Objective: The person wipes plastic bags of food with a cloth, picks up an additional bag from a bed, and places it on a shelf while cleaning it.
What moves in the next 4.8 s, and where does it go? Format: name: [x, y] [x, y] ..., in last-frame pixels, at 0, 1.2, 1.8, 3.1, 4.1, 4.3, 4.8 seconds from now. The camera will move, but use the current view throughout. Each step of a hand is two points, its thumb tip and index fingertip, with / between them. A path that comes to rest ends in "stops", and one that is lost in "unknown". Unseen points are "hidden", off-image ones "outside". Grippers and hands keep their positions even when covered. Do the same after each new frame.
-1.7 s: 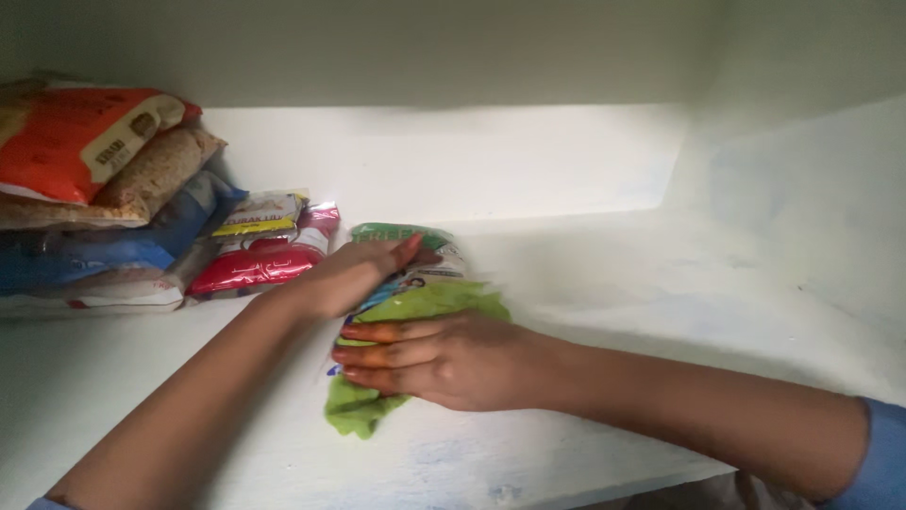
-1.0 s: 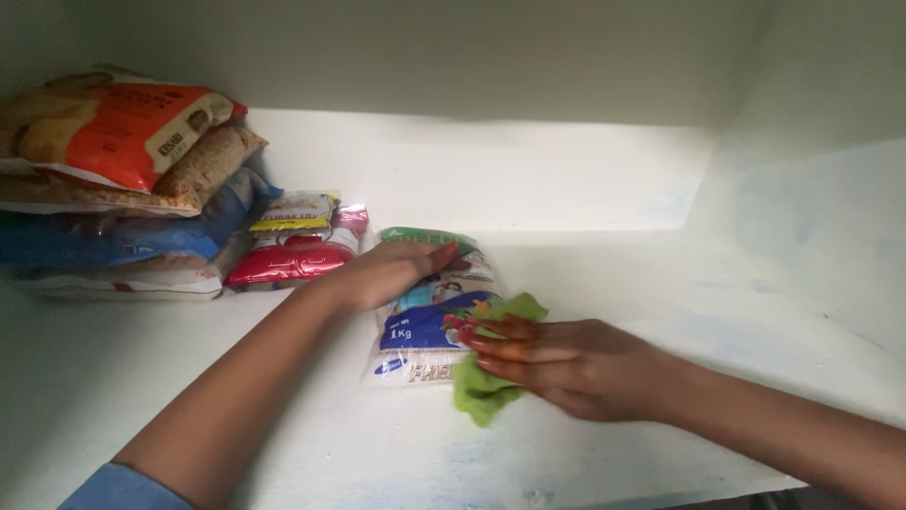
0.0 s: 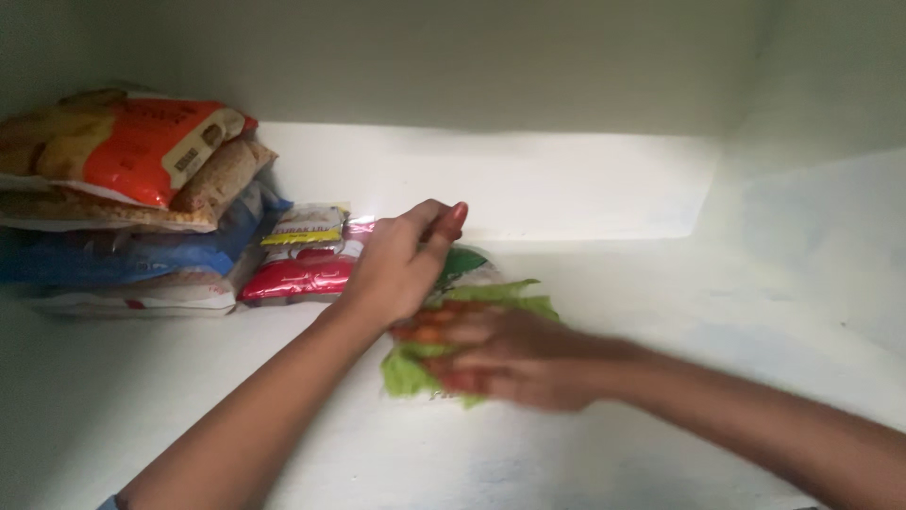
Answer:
green cleaning cloth: [460, 333] [447, 358] [448, 360] [525, 328] [558, 270] stops
green and blue Freedom salt bag: [460, 283] [460, 283] [460, 283] [460, 283] [470, 316] [464, 311] [491, 247]
left hand: [459, 212]/[451, 226] [474, 215]/[458, 235] [466, 204]/[452, 233] [505, 204]/[464, 225] [457, 295]/[435, 314] [472, 296]/[402, 267] [496, 271]/[461, 209]
right hand: [452, 376]/[422, 353] [465, 470]/[413, 379] [510, 421]/[453, 312] [473, 296]/[460, 300] [483, 293]/[533, 345] [481, 288]/[502, 337] [524, 227]/[488, 254]

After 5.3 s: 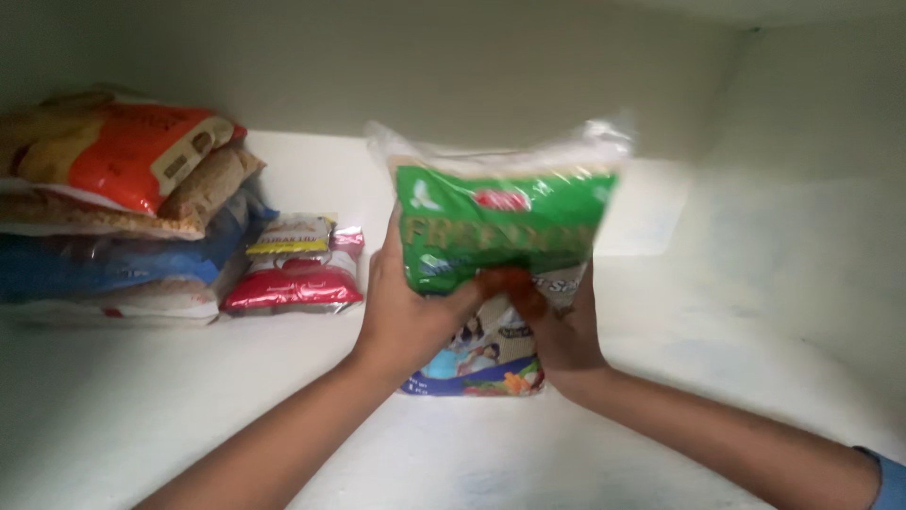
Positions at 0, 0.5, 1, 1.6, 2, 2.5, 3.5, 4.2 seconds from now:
green and blue Freedom salt bag: [493, 266] [482, 271] [482, 278] [469, 301] [480, 291] [372, 153] outside outside
left hand: [503, 277]/[459, 205] [484, 217]/[448, 204] [490, 222]/[447, 199] [490, 303]/[411, 246] [507, 287]/[484, 227] [395, 118]/[374, 83] [191, 93]/[153, 21] [525, 107]/[534, 79]
right hand: [520, 292]/[557, 241] [538, 254]/[512, 240] [543, 252]/[512, 245] [511, 241]/[481, 264] [516, 233]/[487, 249] [421, 108]/[390, 126] [185, 56]/[191, 26] [612, 48]/outside

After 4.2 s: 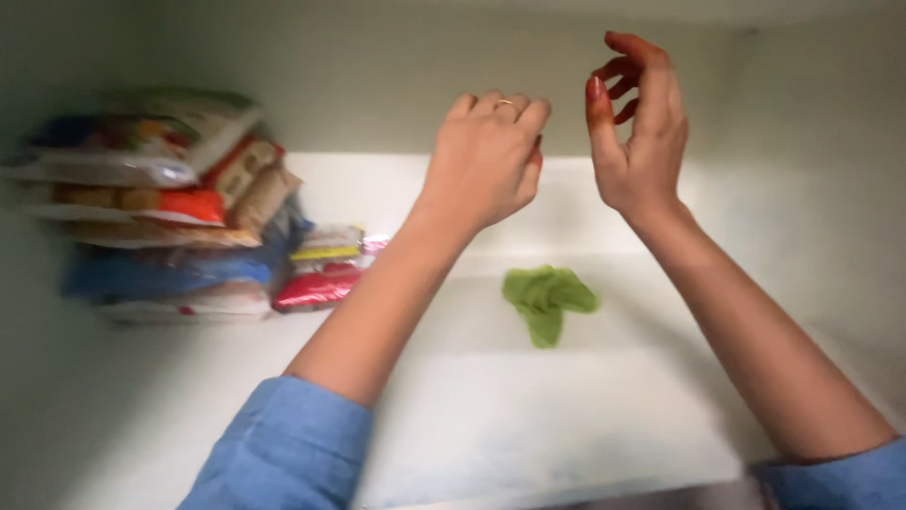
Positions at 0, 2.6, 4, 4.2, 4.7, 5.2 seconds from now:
left hand: [530, 145]/[535, 122] outside outside outside outside outside
right hand: [598, 92]/[609, 52] outside/[11, 436] outside outside outside outside

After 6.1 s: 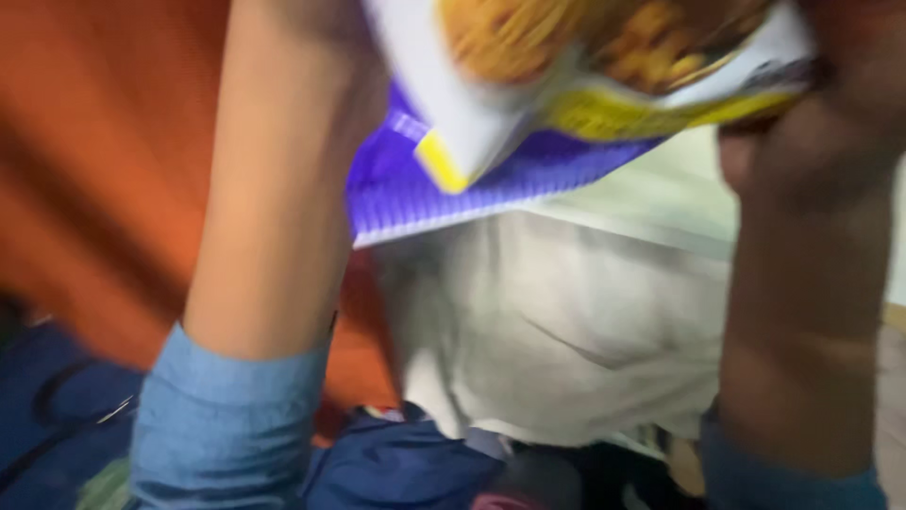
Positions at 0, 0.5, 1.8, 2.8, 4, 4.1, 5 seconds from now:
green cleaning cloth: hidden hidden [869, 99] [806, 83] [821, 113] [803, 109] [823, 119]
purple and white Maida flour bag: [566, 78] [823, 159] [692, 202] [754, 186] [657, 211] [670, 193] [698, 197]
right hand: [733, 51]/outside outside [871, 132]/[898, 92] [655, 144]/[680, 57] [645, 180]/[669, 98] [665, 177]/[679, 101] [818, 138]/[827, 87]

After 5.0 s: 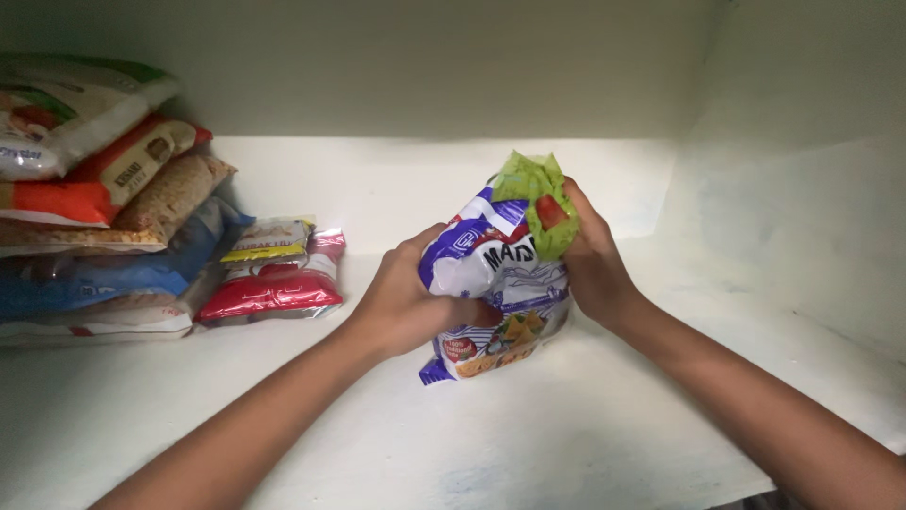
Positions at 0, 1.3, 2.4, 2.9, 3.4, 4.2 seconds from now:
green cleaning cloth: [538, 198] [499, 205] [526, 194] [480, 265] [484, 254] [534, 303]
purple and white Maida flour bag: [498, 280] [473, 286] [481, 305] [488, 269] [452, 282] [455, 285]
left hand: [492, 322]/[487, 251] [466, 318]/[466, 276] [486, 367]/[492, 283] [455, 307]/[453, 222] [415, 265]/[404, 223] [437, 253]/[421, 245]
right hand: [545, 214]/[526, 176] [509, 271]/[495, 247] [485, 287]/[467, 222] [466, 337]/[438, 263] [487, 306]/[438, 284] [514, 306]/[502, 291]

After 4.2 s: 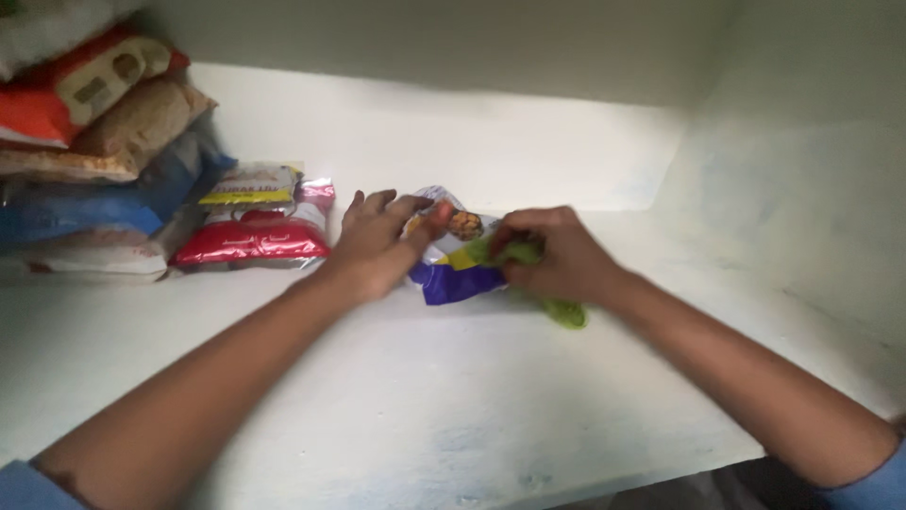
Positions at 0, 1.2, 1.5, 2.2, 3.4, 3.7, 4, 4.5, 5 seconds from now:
green cleaning cloth: [531, 269] [520, 286] [527, 286] [585, 239] [549, 193] [528, 244] [549, 207] [553, 227] [555, 242]
purple and white Maida flour bag: [450, 246] [452, 255] [436, 240] [506, 212] [477, 212] [499, 196] [480, 199] [481, 194] [479, 190]
left hand: [434, 211]/[416, 202] [427, 227]/[410, 204] [385, 274]/[404, 193] [481, 288]/[495, 177] [478, 294]/[480, 179] [467, 302]/[473, 179] [467, 289]/[468, 179] [468, 241]/[461, 191] [464, 294]/[454, 184]
right hand: [510, 271]/[499, 255] [526, 292]/[500, 268] [530, 272]/[501, 260] [589, 156]/[602, 144] [501, 171]/[527, 103] [503, 278]/[477, 213] [502, 242]/[520, 161] [475, 274]/[513, 144] [467, 305]/[452, 195]

